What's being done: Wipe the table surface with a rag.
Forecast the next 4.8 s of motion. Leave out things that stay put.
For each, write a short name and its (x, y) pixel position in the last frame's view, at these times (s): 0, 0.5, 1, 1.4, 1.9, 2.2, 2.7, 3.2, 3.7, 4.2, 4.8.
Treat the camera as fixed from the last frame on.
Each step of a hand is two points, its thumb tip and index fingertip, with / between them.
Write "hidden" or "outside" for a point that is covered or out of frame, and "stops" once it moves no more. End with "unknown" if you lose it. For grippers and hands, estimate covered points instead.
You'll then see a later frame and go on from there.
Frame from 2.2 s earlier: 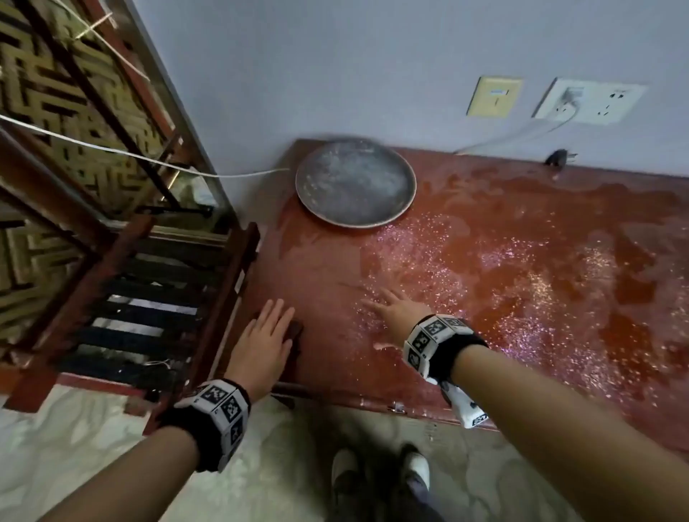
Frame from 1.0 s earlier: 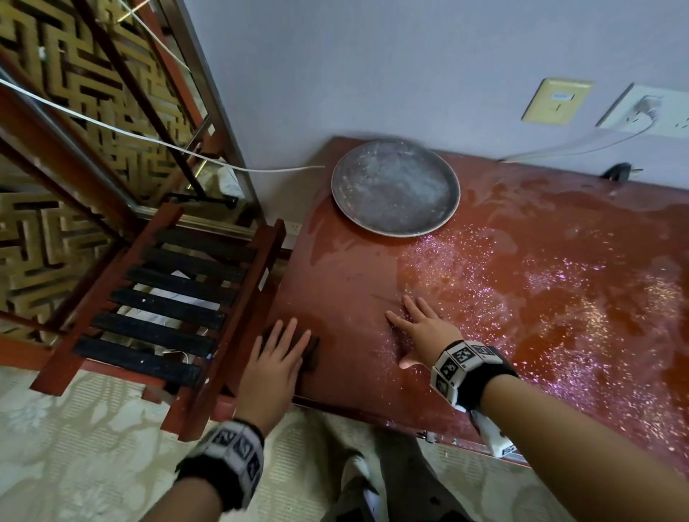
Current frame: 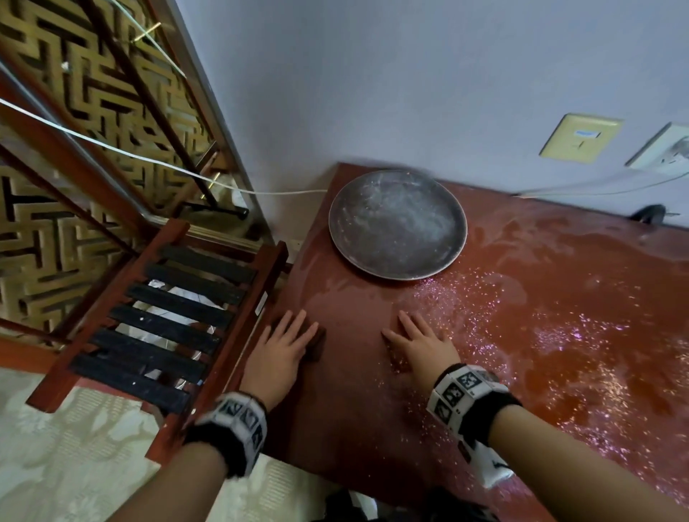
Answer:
dark brown rag: (303, 339) (306, 331) (315, 315) (322, 310) (326, 295) (326, 270) (324, 282) (333, 306) (346, 327) (356, 319) (375, 309)
left hand: (301, 351)/(315, 330) (304, 342)/(321, 316) (308, 322)/(326, 294) (313, 317)/(334, 290) (320, 298)/(338, 275) (322, 272)/(336, 252) (319, 286)/(333, 265) (327, 308)/(343, 284) (343, 336)/(362, 314) (351, 324)/(371, 299) (375, 317)/(394, 291)
right hand: (401, 370)/(382, 321) (403, 363)/(394, 305) (400, 363)/(392, 304) (402, 362)/(394, 303) (403, 362)/(393, 304) (403, 361)/(394, 302) (403, 362)/(394, 303) (401, 362)/(394, 304) (401, 361)/(394, 304) (402, 361)/(394, 304) (408, 358)/(399, 302)

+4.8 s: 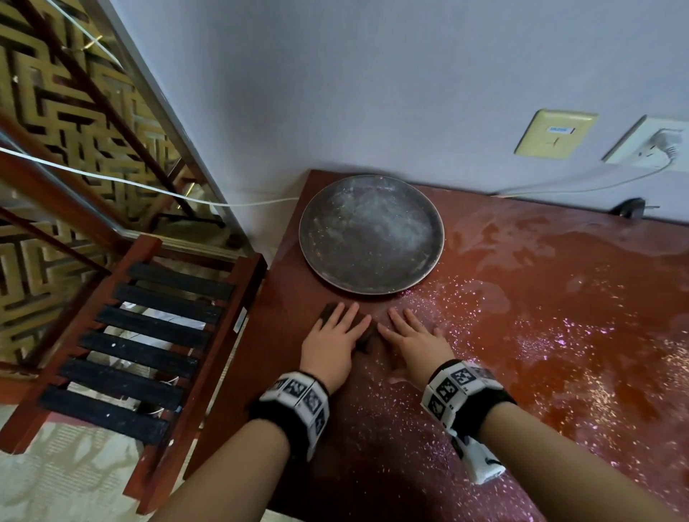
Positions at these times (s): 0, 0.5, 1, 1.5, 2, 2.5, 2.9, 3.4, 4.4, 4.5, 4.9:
dark brown rag: (351, 328) (358, 314) (361, 312) (345, 383) (329, 434) (308, 482) (330, 479) (343, 504) (382, 504) (386, 501) (378, 470)
left hand: (351, 336)/(370, 307) (343, 323)/(373, 297) (344, 320)/(375, 299) (325, 411)/(355, 399) (300, 466)/(338, 445) outside/(324, 495) (296, 510)/(341, 484) outside/(357, 521) (338, 478)/(342, 415) (334, 475)/(338, 406) (335, 473)/(340, 406)
right hand: (388, 378)/(376, 318) (413, 369)/(406, 307) (413, 368)/(406, 308) (399, 429)/(396, 358) (402, 462)/(400, 387) (400, 464)/(399, 388) (400, 464)/(399, 388) (401, 463)/(400, 391) outside outside (387, 511)/(386, 493)

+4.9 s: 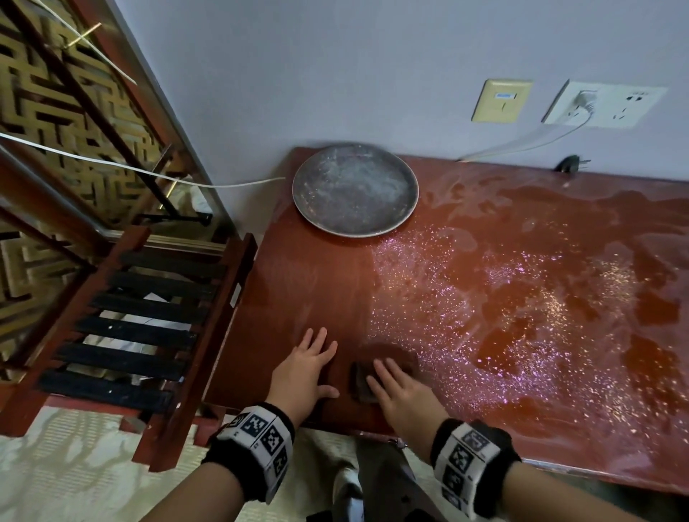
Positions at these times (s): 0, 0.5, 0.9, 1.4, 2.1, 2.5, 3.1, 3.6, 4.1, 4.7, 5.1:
dark brown rag: (377, 380) (374, 353) (379, 325) (377, 282) (399, 240) (403, 238) (366, 250) (366, 254) (387, 250) (419, 218) (421, 217)
left hand: (340, 384)/(340, 332) (341, 383)/(341, 330) (342, 330)/(342, 287) (357, 283)/(351, 244) (364, 278)/(358, 241) (364, 277)/(358, 241) (363, 276)/(338, 228) (363, 276)/(342, 235) stops
right hand: (387, 406)/(385, 401) (391, 377)/(382, 379) (390, 351)/(389, 357) (389, 297)/(387, 308) (401, 244)/(394, 228) (407, 244)/(398, 233) (373, 254)/(363, 241) (364, 277)/(363, 267) (400, 263)/(390, 267) (429, 220)/(419, 208) (429, 222)/(418, 206)

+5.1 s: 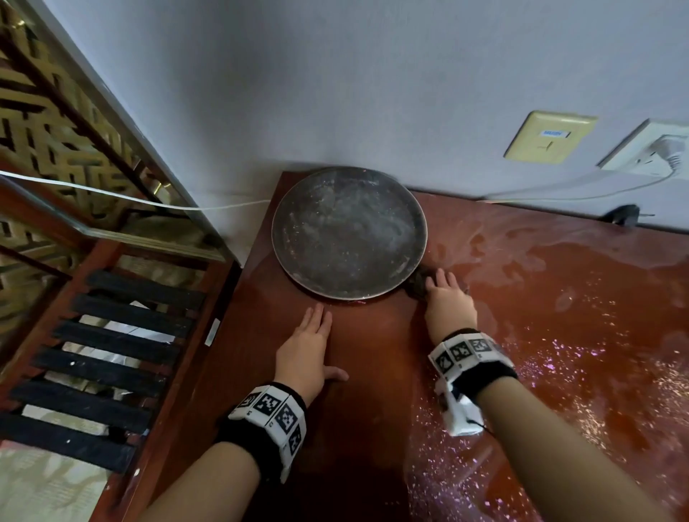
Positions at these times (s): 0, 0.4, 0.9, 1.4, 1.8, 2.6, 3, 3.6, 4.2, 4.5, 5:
dark brown rag: (428, 283) (386, 316) (360, 314) (422, 296) (425, 318) (433, 422) (404, 480) outside outside outside outside
left hand: (349, 367)/(331, 302) (318, 295)/(284, 270) (301, 285)/(277, 269) (349, 373)/(341, 317) (360, 423)/(357, 352) outside/(368, 425) outside/(362, 435) outside/(352, 454) outside/(346, 471) stops
right hand: (437, 294)/(425, 267) (399, 357)/(381, 333) (362, 341)/(353, 342) (438, 302)/(416, 276) (447, 332)/(422, 297) (460, 441)/(428, 393) (403, 507)/(399, 467) outside/(385, 498) outside outside outside

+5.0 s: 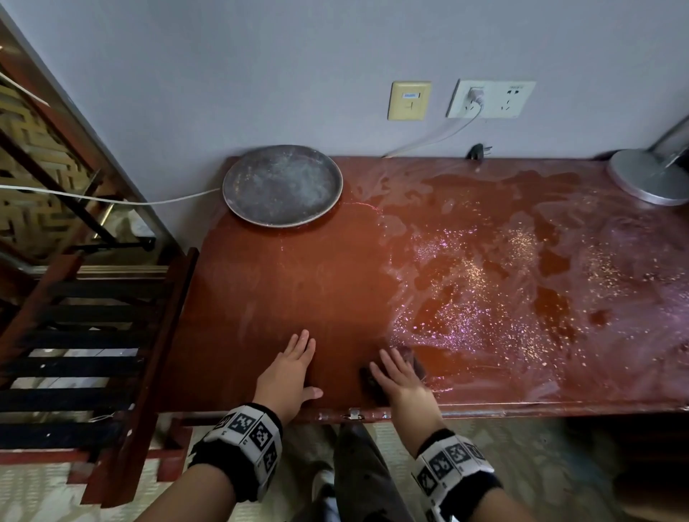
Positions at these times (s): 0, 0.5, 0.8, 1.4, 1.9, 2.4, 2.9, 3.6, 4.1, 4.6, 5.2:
dark brown rag: (390, 378) (399, 353) (403, 380) (392, 334) (401, 332) (398, 360) (382, 317) (384, 277) (391, 266) (387, 244) (372, 216)
left hand: (321, 382)/(313, 328) (323, 382)/(314, 327) (324, 380)/(316, 326) (350, 356)/(341, 303) (394, 348)/(405, 339) (381, 372)/(403, 366) (378, 338)/(397, 340) (364, 296)/(383, 288) (377, 276)/(389, 282) (366, 252)/(384, 258) (365, 225)/(381, 215)
right hand: (392, 411)/(367, 361) (412, 361)/(384, 324) (402, 436)/(383, 372) (394, 347)/(372, 312) (422, 351)/(424, 300) (424, 352)/(423, 301) (428, 334)/(420, 294) (425, 288)/(411, 245) (417, 256)/(406, 218) (414, 249)/(404, 212) (414, 247)/(405, 211)

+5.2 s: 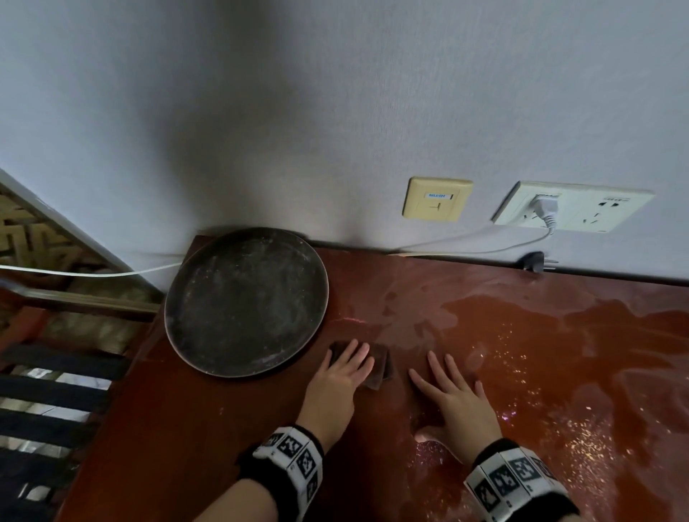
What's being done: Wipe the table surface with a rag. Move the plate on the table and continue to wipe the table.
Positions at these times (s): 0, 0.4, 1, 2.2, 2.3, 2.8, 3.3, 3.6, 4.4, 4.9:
dark brown rag: (360, 364) (363, 339) (362, 312) (359, 289) (355, 278) (354, 287) (346, 251) (368, 336) (260, 416) (205, 427)
left hand: (345, 384)/(374, 359) (356, 355)/(373, 329) (381, 327)/(366, 300) (381, 314)/(366, 281) (377, 296)/(358, 267) (387, 309)/(356, 280) (370, 269)/(347, 244) (396, 367)/(377, 319) (266, 475)/(273, 400) (215, 463)/(215, 401)
right hand: (412, 434)/(408, 362) (413, 434)/(408, 361) (405, 353)/(403, 297) (402, 353)/(402, 295) (402, 353)/(402, 295) (401, 352)/(402, 295) (402, 352)/(402, 295) (405, 349)/(403, 296) (368, 365)/(358, 332) (339, 348)/(333, 332)

